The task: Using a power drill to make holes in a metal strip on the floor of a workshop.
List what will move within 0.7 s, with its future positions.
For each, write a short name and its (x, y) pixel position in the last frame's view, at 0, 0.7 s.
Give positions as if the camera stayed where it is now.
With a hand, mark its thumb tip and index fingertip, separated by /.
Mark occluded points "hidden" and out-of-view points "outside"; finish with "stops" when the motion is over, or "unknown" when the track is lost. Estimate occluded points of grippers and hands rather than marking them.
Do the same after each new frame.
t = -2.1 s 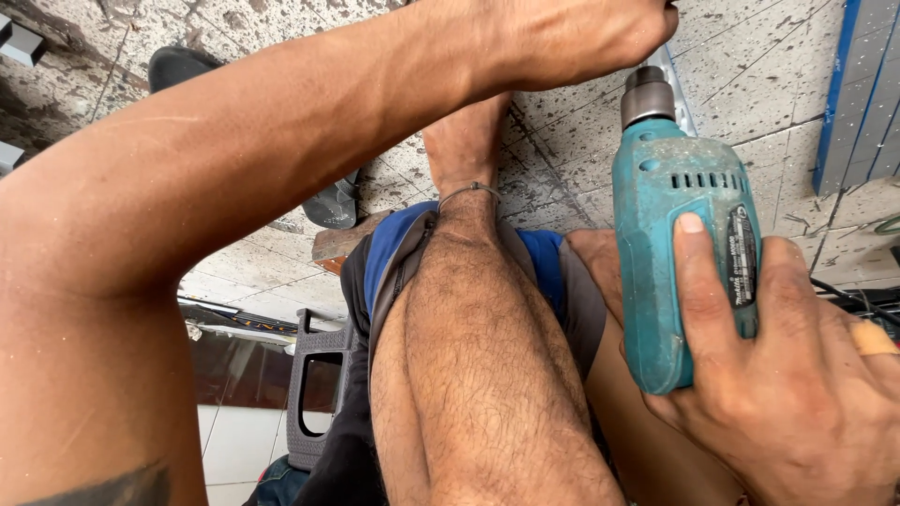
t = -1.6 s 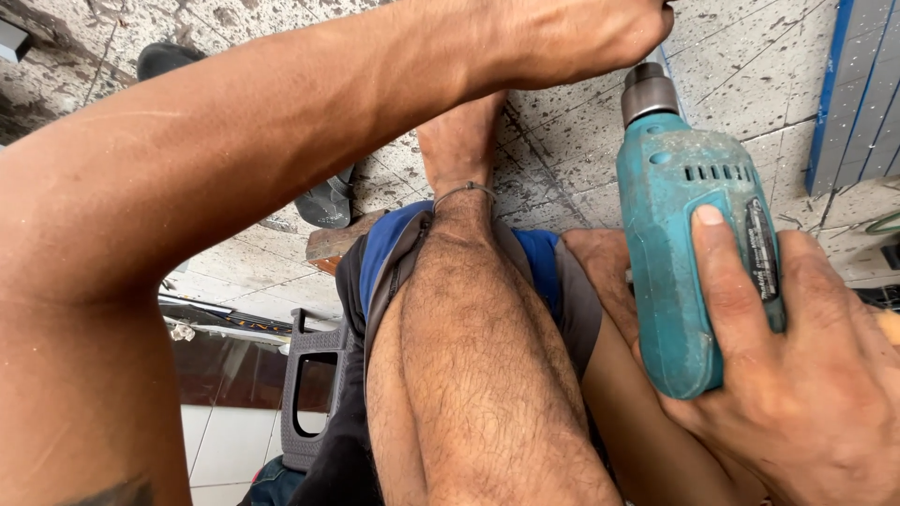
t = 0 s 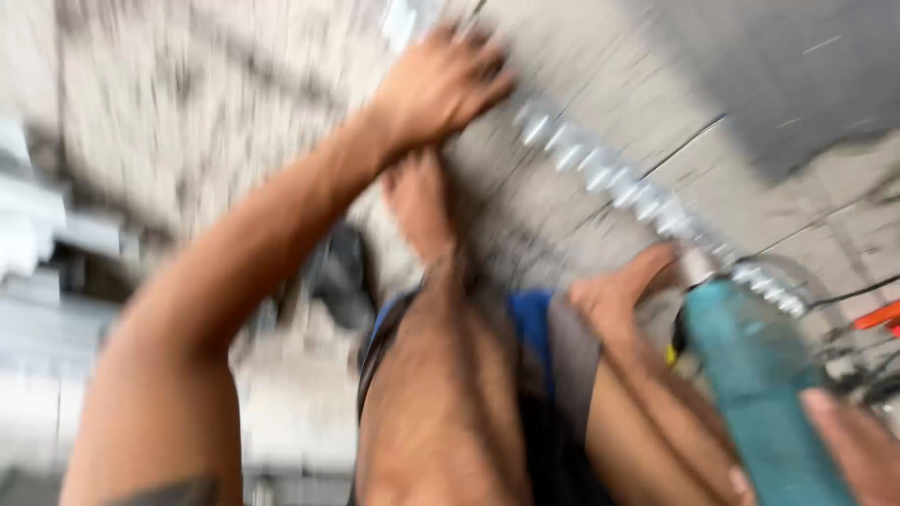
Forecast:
teal corded power drill: (759, 379) (710, 494)
blue-edged metal strip with wavy band: (605, 171) (769, 249)
left hand: (504, 93)/(498, 85) (616, 161)/(621, 156)
right hand: (806, 484)/(815, 404) outside/(717, 457)

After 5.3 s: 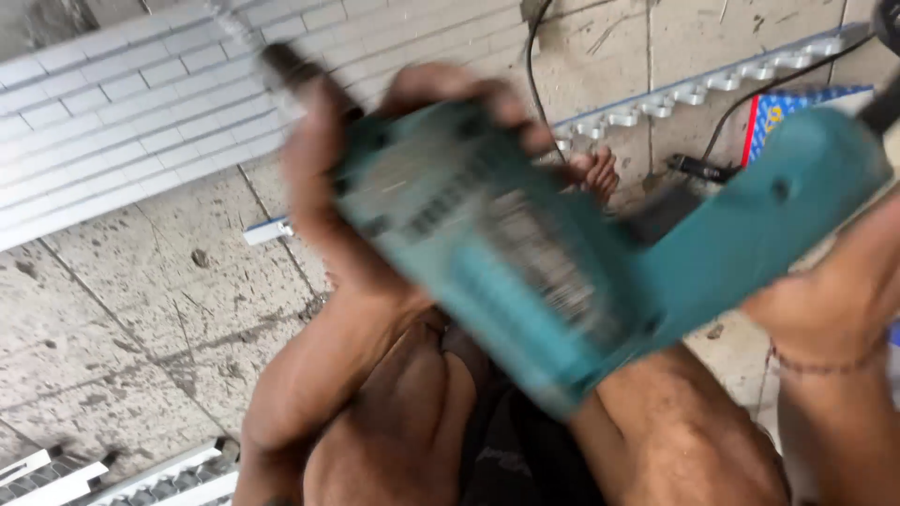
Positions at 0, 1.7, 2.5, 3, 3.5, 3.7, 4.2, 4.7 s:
teal corded power drill: (541, 253) (507, 282) (508, 292) (508, 296) (422, 287) (427, 277) (440, 256) (436, 252)
blue-edged metal strip with wavy band: (598, 121) (598, 121) (441, 214) (442, 200) (427, 171) (420, 164) stops
left hand: (304, 102)/(454, 88) (400, 169)/(428, 183) (367, 257)/(365, 256) (417, 241)/(406, 237) (398, 236)/(398, 230) (395, 230)/(393, 226) (405, 227)/(405, 208) (404, 226)/(402, 205)

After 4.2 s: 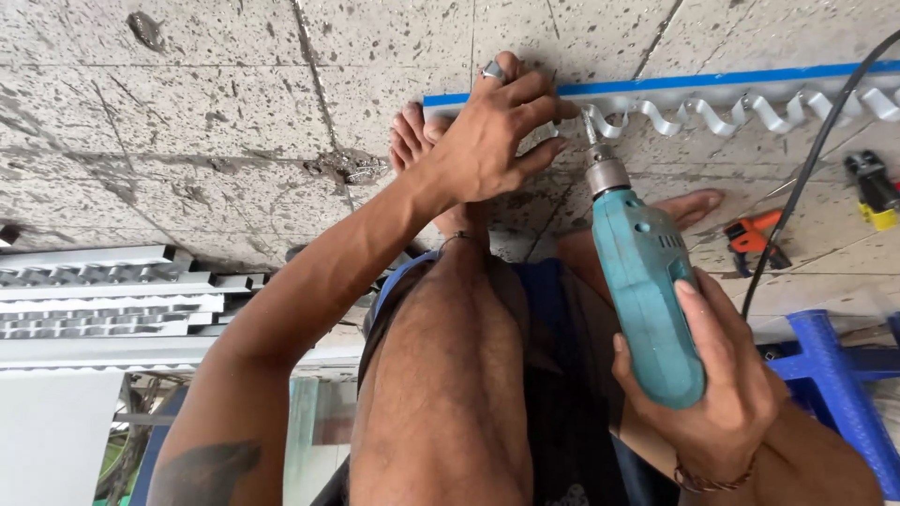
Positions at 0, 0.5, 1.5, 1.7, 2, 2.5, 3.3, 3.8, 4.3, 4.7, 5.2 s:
teal corded power drill: (644, 281) (639, 270) (615, 268) (617, 267) (614, 273) (616, 273) (637, 297) (604, 368) (560, 289) (561, 298) (560, 282)
blue-edged metal strip with wavy band: (710, 98) (686, 92) (665, 96) (666, 97) (666, 100) (661, 103) (656, 118) (629, 129) (598, 115) (591, 111) (612, 108)
left hand: (559, 146)/(571, 112) (553, 139)/(568, 102) (556, 139)/(545, 128) (554, 136)/(541, 128) (551, 136)/(540, 133) (555, 139)/(543, 134) (556, 145)/(540, 141) (504, 153)/(506, 134) (484, 139)/(504, 113) (483, 108)/(490, 102) (479, 121)/(510, 112)
right hand: (625, 331)/(685, 287) (619, 318)/(677, 273) (592, 324)/(629, 257) (592, 323)/(634, 255) (587, 329)/(628, 257) (603, 325)/(628, 257) (629, 355)/(647, 296) (582, 418)/(630, 369) (545, 334)/(576, 284) (544, 343)/(586, 293) (538, 329)/(580, 280)

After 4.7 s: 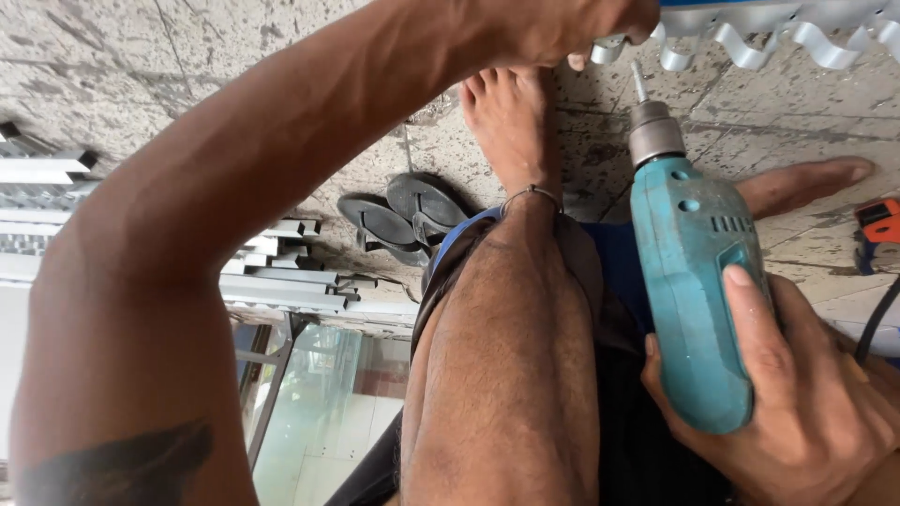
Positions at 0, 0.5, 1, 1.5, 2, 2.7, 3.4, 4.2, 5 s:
teal corded power drill: (696, 274) (706, 252) (697, 243) (701, 238) (702, 238) (705, 233) (718, 227) (737, 220) (758, 226)
blue-edged metal strip with wavy band: (766, 24) (804, 17) (783, 19) (788, 14) (804, 15) (813, 6) outside outside outside
left hand: (606, 23)/(614, 17) (599, 40)/(642, 29) (591, 48)/(635, 23) (597, 47)/(642, 24) (604, 57)/(654, 32) (601, 52)/(648, 31) (616, 28)/(653, 26) (637, 11)/(658, 26) (632, 16)/(670, 24)
right hand: (661, 330)/(741, 271) (663, 311)/(739, 252) (672, 297)/(730, 240) (696, 313)/(726, 236) (731, 286)/(713, 229) (740, 284)/(711, 224) (756, 276)/(723, 214) (777, 267)/(744, 208) (793, 283)/(765, 210)

